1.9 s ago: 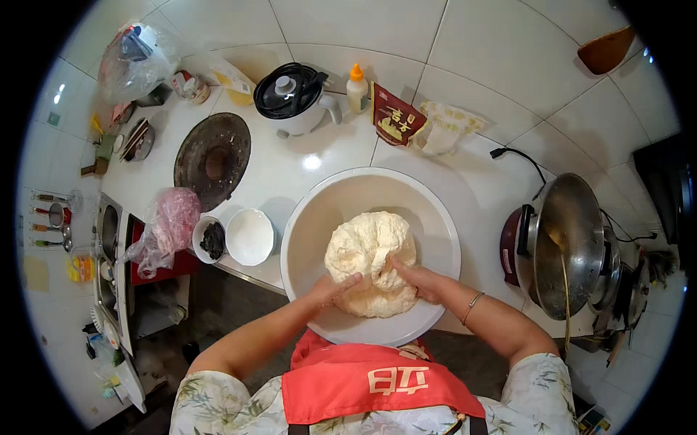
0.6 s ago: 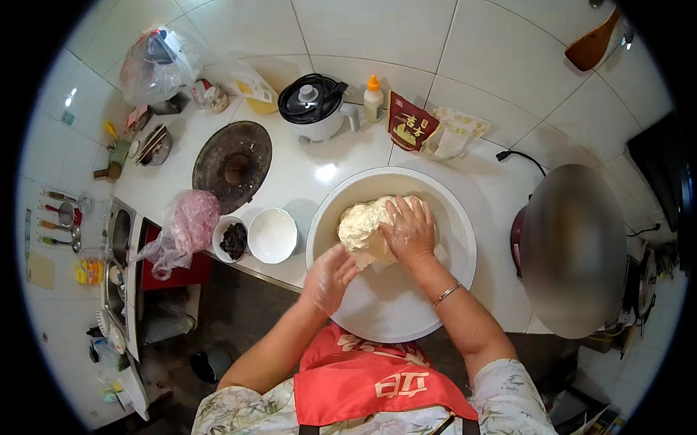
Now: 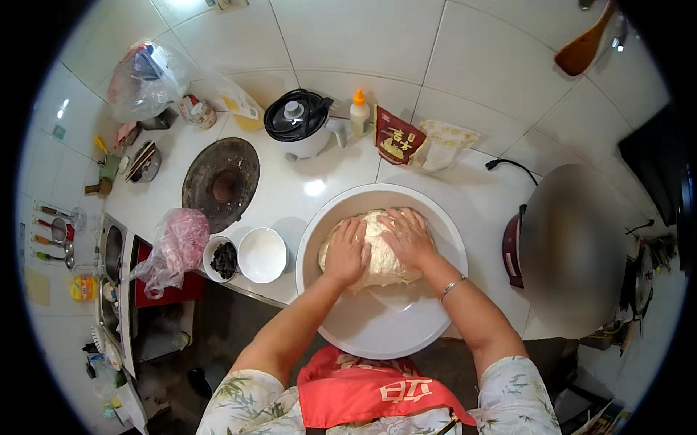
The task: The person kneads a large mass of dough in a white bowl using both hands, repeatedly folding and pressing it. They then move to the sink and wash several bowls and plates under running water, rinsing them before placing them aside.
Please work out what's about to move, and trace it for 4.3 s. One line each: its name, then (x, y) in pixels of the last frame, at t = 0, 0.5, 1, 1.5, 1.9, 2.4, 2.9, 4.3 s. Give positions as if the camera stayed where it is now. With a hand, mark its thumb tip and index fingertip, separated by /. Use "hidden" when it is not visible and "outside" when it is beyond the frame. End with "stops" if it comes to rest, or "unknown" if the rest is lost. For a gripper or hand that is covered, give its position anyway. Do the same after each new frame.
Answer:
large mass of dough: (376, 247) (374, 253) (374, 257) (374, 250) (378, 248) (381, 256) (380, 298) (386, 256)
left hand: (367, 246)/(363, 223) (373, 274)/(373, 252) (337, 277)/(336, 259) (362, 263)/(363, 238) (366, 258)/(362, 234) (369, 221)/(366, 230) (374, 327)/(374, 315) (357, 238)/(366, 234)
right hand: (386, 235)/(384, 218) (417, 278)/(422, 274) (413, 278)/(414, 275) (392, 255)/(395, 241) (378, 254)/(388, 245) (390, 227)/(395, 222) (412, 323)/(404, 312) (421, 238)/(411, 238)

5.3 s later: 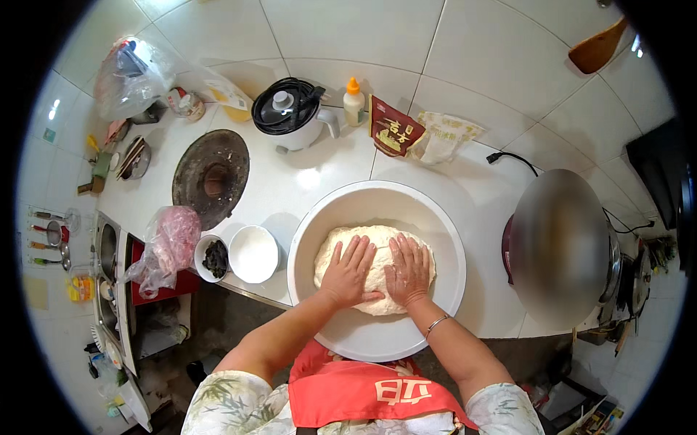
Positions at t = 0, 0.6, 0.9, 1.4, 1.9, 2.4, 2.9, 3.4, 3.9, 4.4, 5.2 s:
left hand: (382, 296)/(371, 246) (352, 257)/(341, 222) (357, 275)/(347, 241) (363, 295)/(372, 265) (346, 297)/(341, 270) (285, 260)/(284, 244) (275, 250)/(267, 234) (245, 240)/(246, 233) (251, 242)/(252, 237) (223, 242)/(237, 233) (214, 234)/(240, 236)
right hand: (388, 268)/(393, 242) (395, 240)/(409, 217) (371, 269)/(390, 232) (393, 291)/(403, 259) (387, 259)/(399, 234) (395, 259)/(399, 234) (437, 240)/(391, 233) (404, 245)/(386, 244) (407, 260)/(401, 249) (259, 296)/(259, 260) (269, 245)/(271, 244)

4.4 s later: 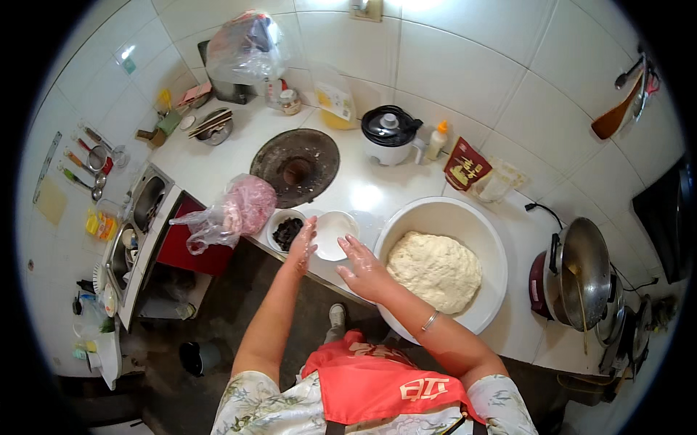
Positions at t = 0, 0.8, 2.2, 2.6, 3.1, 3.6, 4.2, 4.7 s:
left hand: (308, 220)/(316, 220) (297, 213)/(317, 223) (359, 237)/(363, 231) (407, 301)/(402, 272) (417, 266)/(404, 247) (421, 268)/(424, 246) (407, 308)/(413, 304) (406, 281)/(408, 252)
right hand: (339, 270)/(346, 241) (343, 238)/(344, 238) (409, 305)/(426, 275) (410, 247)/(418, 232) (463, 251)/(462, 247) (451, 276)/(471, 269) (436, 302)/(439, 295) (447, 255)/(455, 242)

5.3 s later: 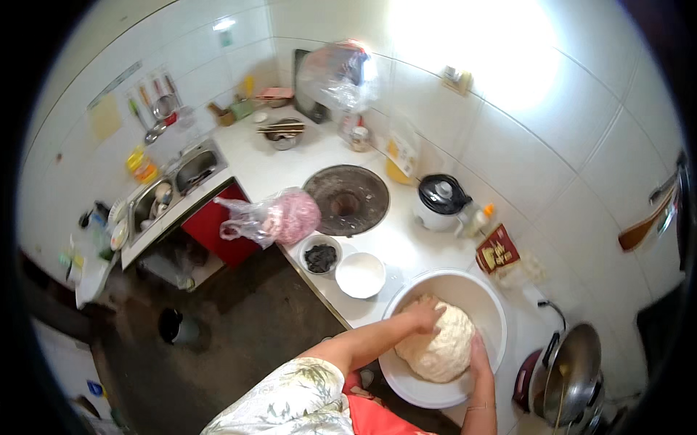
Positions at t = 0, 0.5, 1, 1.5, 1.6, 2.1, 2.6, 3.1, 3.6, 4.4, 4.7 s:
large mass of dough: (438, 341) (442, 343) (436, 339) (436, 334) (437, 336) (439, 332) (438, 357) (439, 392) stops
left hand: (440, 330)/(445, 305) (430, 289)/(437, 295) (456, 326)/(462, 303) (408, 337)/(427, 314) (409, 334)/(430, 313) (411, 322)/(420, 316) (422, 335)/(438, 321) outside unknown
right hand: (467, 335)/(474, 326) (512, 336)/(500, 326) (471, 336)/(483, 329) (429, 359)/(456, 340) (432, 357)/(457, 338) (441, 342)/(461, 329) (427, 409)/(458, 410) unknown

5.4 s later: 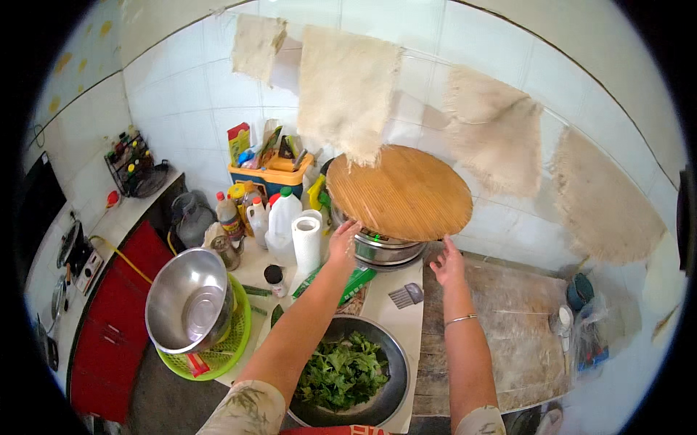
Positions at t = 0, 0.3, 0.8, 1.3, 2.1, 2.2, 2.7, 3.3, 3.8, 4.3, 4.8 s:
round bamboo lid: (399, 192) (397, 197) (293, 235) hidden hidden hidden hidden hidden hidden hidden hidden
left hand: (360, 221)/(356, 218) (369, 221)/(364, 216) (258, 278)/(251, 270) unknown
right hand: (449, 237)/(448, 242) (449, 234)/(452, 236) (398, 289)/(401, 275) (79, 386)/(77, 371) unknown

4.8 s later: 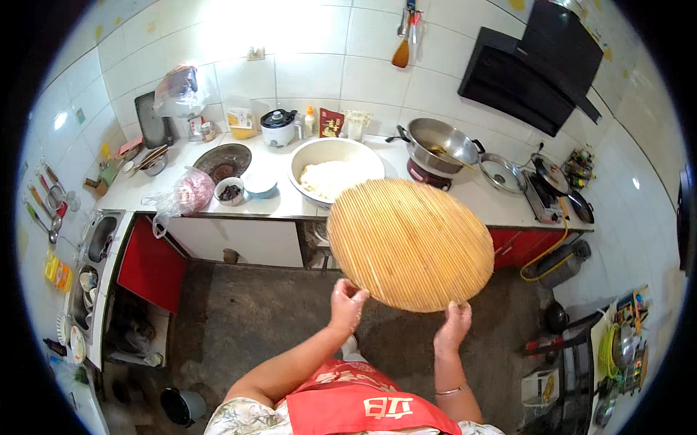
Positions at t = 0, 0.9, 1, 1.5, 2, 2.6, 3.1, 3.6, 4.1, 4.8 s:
round bamboo lid: (409, 245) (331, 169) (329, 171) (327, 168) (327, 168) (327, 168) (327, 168) (327, 168) (327, 168) hidden
white bowl with light blue outside: (260, 183) (260, 183) (260, 183) (260, 183) (260, 183) (269, 188) (263, 171) (235, 160) (177, 192) (90, 264)
left hand: (367, 289)/(359, 289) (288, 203)/(286, 201) (286, 205)/(283, 203) (246, 218)/(245, 219) (226, 224)/(227, 227) (195, 220)/(192, 228) (191, 201)/(189, 208) (184, 184)/(187, 189) (169, 219)/(173, 220) (86, 278)/(94, 282)
right hand: (453, 304)/(456, 297) (352, 230)/(352, 228) (349, 237)/(350, 234) (296, 230)/(297, 228) (275, 202)/(279, 208) (278, 205)/(283, 207) (271, 190)/(275, 192) (247, 178)/(253, 180) (190, 209)/(196, 209) (102, 261)/(105, 262)

